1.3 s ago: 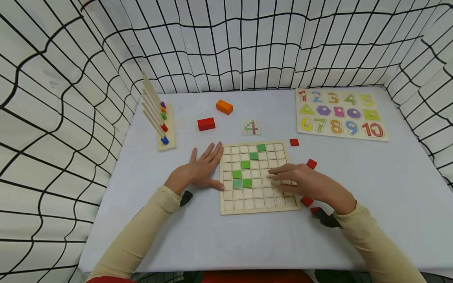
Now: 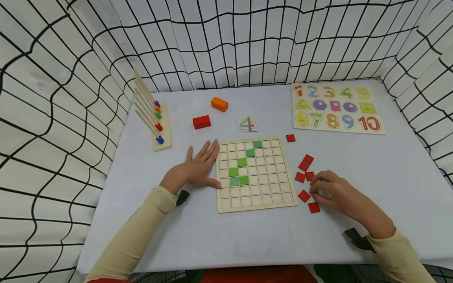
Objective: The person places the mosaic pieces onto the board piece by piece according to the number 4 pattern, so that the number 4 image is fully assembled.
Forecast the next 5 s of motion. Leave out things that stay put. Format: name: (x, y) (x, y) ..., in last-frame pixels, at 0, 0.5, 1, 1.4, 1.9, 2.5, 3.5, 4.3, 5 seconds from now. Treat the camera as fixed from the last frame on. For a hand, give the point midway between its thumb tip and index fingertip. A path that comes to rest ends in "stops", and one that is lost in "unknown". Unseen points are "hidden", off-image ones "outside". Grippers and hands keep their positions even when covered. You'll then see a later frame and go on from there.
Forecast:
pale green square tile: (314, 190) (310, 186) (295, 186) (282, 182) (263, 180) (252, 180) stops
red square tile: (304, 166) (304, 166) (304, 166) (304, 166) (304, 166) (304, 166) hidden (305, 166) (292, 157)
right hand: (303, 198) (301, 196) (289, 193) (276, 188) (257, 185) (245, 183) (273, 174) (291, 170) (282, 161)

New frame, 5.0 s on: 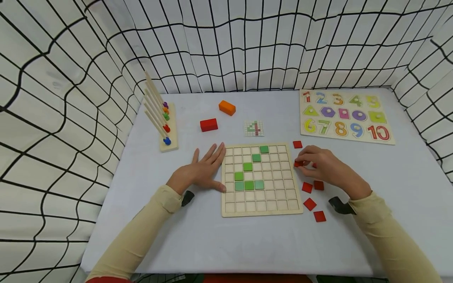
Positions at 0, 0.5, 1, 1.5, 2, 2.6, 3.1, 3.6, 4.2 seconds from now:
red square tile: (299, 164) (286, 158) (270, 158) (265, 158) stops
red square tile: (297, 145) (297, 145) (297, 145) (297, 145) hidden hidden (299, 147) (299, 149) (285, 154)
right hand: (289, 167) (276, 162) (262, 162) (256, 161) (268, 158) (280, 153) (288, 151) (288, 153) (275, 158)

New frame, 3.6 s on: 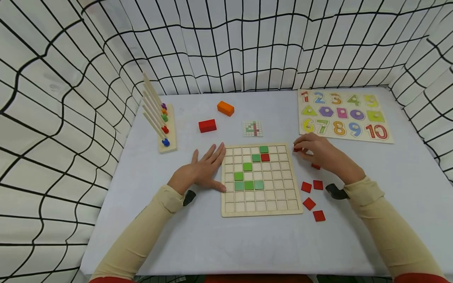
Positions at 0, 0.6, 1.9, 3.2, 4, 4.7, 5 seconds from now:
red square tile: (297, 149) (283, 154) (266, 166) stops
red square tile: (316, 166) (316, 166) (316, 166) (317, 165) (305, 165) (267, 174) (267, 175)
right hand: (287, 153) (274, 159) (264, 169) (304, 170) (296, 172) (259, 177) (259, 180)

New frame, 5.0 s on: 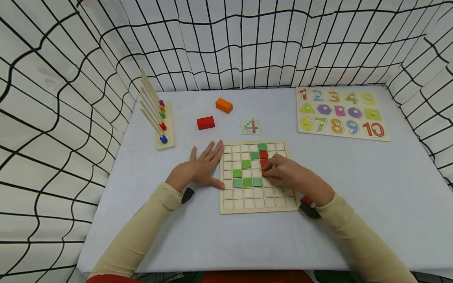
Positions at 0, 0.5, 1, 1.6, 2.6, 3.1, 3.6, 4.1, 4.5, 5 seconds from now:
red square tile: hidden hidden (304, 184) (307, 185) (265, 182) stops
right hand: (257, 177) (279, 179) (291, 190) (296, 190) (257, 185) (259, 184) (265, 183) (296, 184) (309, 186) (306, 188)

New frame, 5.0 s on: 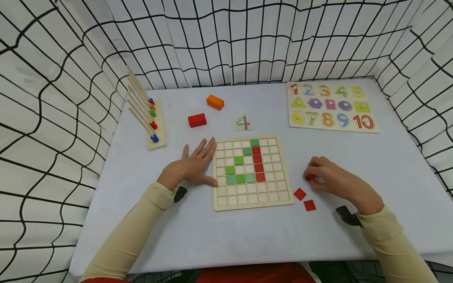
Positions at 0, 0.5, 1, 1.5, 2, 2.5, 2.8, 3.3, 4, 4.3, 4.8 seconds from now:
red square tile: (310, 177) (293, 179) (265, 184) (261, 187) stops
red square tile: (300, 194) (300, 194) (300, 194) (300, 194) (300, 194) (300, 194) (300, 194) (300, 194) (296, 189) (285, 189) (263, 197)
right hand: (299, 182) (282, 183) (254, 188) (252, 190) (254, 191) (263, 191) (279, 190) (290, 199) (288, 193) (276, 195) (254, 202)

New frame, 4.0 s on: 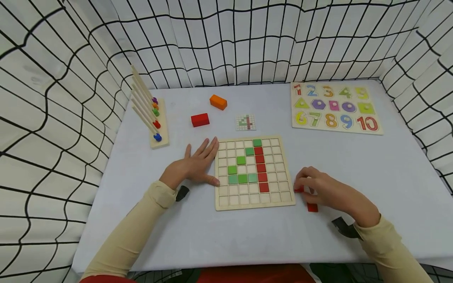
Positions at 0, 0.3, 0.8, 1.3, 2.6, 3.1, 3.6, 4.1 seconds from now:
red square tile: (299, 189) (288, 190) (265, 198) stops
red square tile: (312, 208) (312, 208) hidden hidden (313, 208) (309, 195) (292, 183) (271, 176)
right hand: (290, 194) (278, 195) (256, 202) (259, 204) (301, 212) (297, 199) (282, 187) (262, 179)

